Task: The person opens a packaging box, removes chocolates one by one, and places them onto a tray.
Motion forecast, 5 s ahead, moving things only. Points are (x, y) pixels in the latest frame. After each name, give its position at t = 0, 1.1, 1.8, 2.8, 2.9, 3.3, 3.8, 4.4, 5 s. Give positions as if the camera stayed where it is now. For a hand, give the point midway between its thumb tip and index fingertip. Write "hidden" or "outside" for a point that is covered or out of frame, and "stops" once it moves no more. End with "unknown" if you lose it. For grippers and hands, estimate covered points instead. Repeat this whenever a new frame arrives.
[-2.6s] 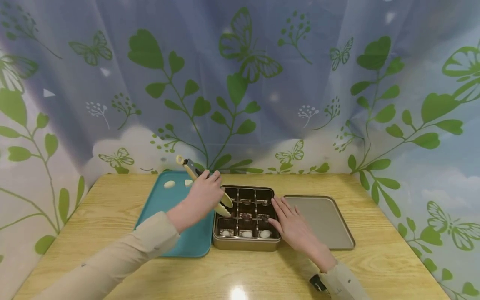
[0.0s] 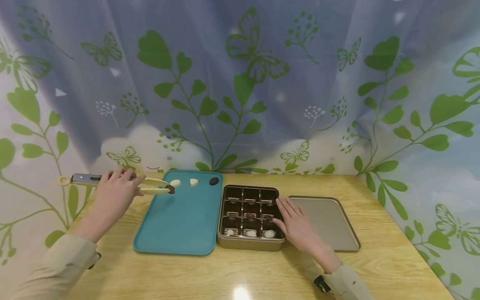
yellow-tipped metal tongs: (117, 182) (136, 183) (158, 180) (235, 183) (238, 184) (244, 185) (233, 186) (249, 184) (250, 184)
left hand: (150, 182) (160, 189) (187, 179) (245, 189) (247, 189) (249, 196) (244, 192) (250, 193) (251, 193)

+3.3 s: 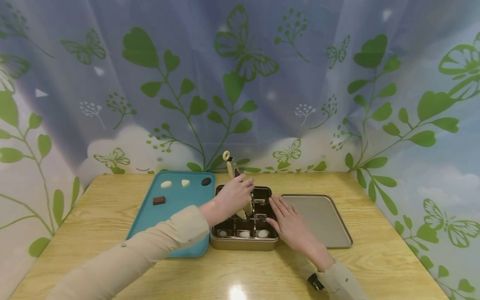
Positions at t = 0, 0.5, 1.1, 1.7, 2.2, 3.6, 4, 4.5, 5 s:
yellow-tipped metal tongs: (236, 185) (225, 186) (241, 184) (243, 184) (234, 184) (146, 186) (134, 188) (143, 187) (140, 189)
brown heart-shaped chocolate: hidden hidden hidden hidden hidden (195, 189) (179, 196) (183, 197) (184, 198)
left hand: (241, 196) (237, 192) (243, 193) (243, 193) (241, 192) (174, 184) (164, 187) (169, 190) (172, 187)

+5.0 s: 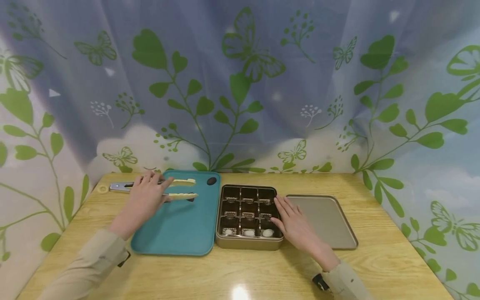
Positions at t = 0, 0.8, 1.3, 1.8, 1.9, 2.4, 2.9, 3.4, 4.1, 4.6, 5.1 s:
yellow-tipped metal tongs: (148, 187) (205, 179) (242, 181) (260, 181) (262, 182) (260, 181) (260, 185) (237, 182) (186, 178) (164, 180) (173, 181)
dark teardrop chocolate: (265, 217) (265, 217) (265, 217) hidden hidden hidden hidden hidden (232, 187) (206, 191) (210, 195)
left hand: (178, 186) (230, 181) (255, 189) (266, 191) (266, 192) (264, 191) (266, 194) (253, 191) (210, 179) (190, 182) (196, 185)

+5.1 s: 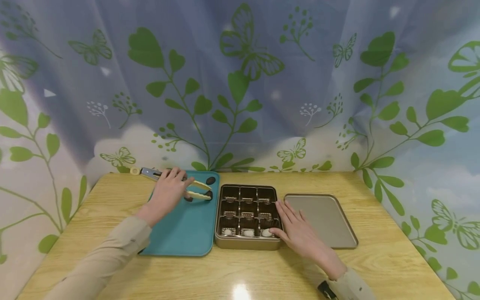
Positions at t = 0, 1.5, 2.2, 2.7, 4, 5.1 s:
yellow-tipped metal tongs: (172, 182) (202, 195) (224, 194) (221, 197) (164, 195) (104, 210)
round white chocolate: (227, 232) (227, 232) (227, 232) (228, 231) (214, 207) (156, 217)
left hand: (194, 185) (222, 206) (230, 203) (229, 208) (192, 199) (141, 209)

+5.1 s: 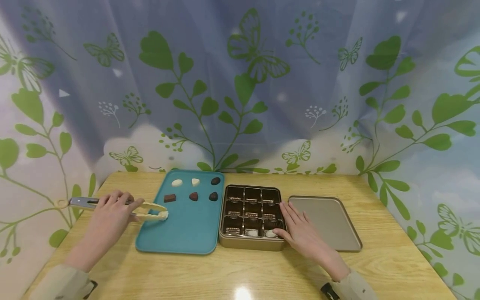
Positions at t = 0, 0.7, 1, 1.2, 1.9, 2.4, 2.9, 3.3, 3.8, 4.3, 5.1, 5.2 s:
yellow-tipped metal tongs: (113, 207) (127, 208) (149, 203) (170, 200) (227, 197) (242, 199) (241, 200) (221, 198) (200, 191) (151, 193) (144, 203) (143, 202)
white heart-shaped chocolate: (253, 232) (253, 232) (253, 232) (253, 232) (253, 232) (253, 232) (255, 232) (256, 225) (246, 210) (203, 201) (189, 216) (189, 216)
left hand: (148, 206) (161, 203) (182, 201) (199, 201) (244, 205) (251, 206) (249, 208) (241, 205) (224, 197) (181, 194) (172, 203) (173, 203)

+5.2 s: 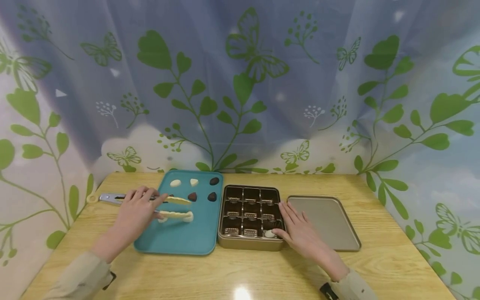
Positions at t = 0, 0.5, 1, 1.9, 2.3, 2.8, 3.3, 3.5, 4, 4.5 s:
yellow-tipped metal tongs: (141, 203) (159, 202) (210, 194) (257, 198) (266, 200) (262, 200) (263, 201) (263, 201) (248, 197) (218, 187)
oval white chocolate: (269, 233) (269, 233) (269, 233) (269, 233) (269, 233) hidden hidden hidden (276, 226) (259, 205)
left hand: (171, 203) (189, 202) (232, 199) (267, 206) (274, 209) (271, 208) (278, 217) (277, 216) (264, 205) (240, 192)

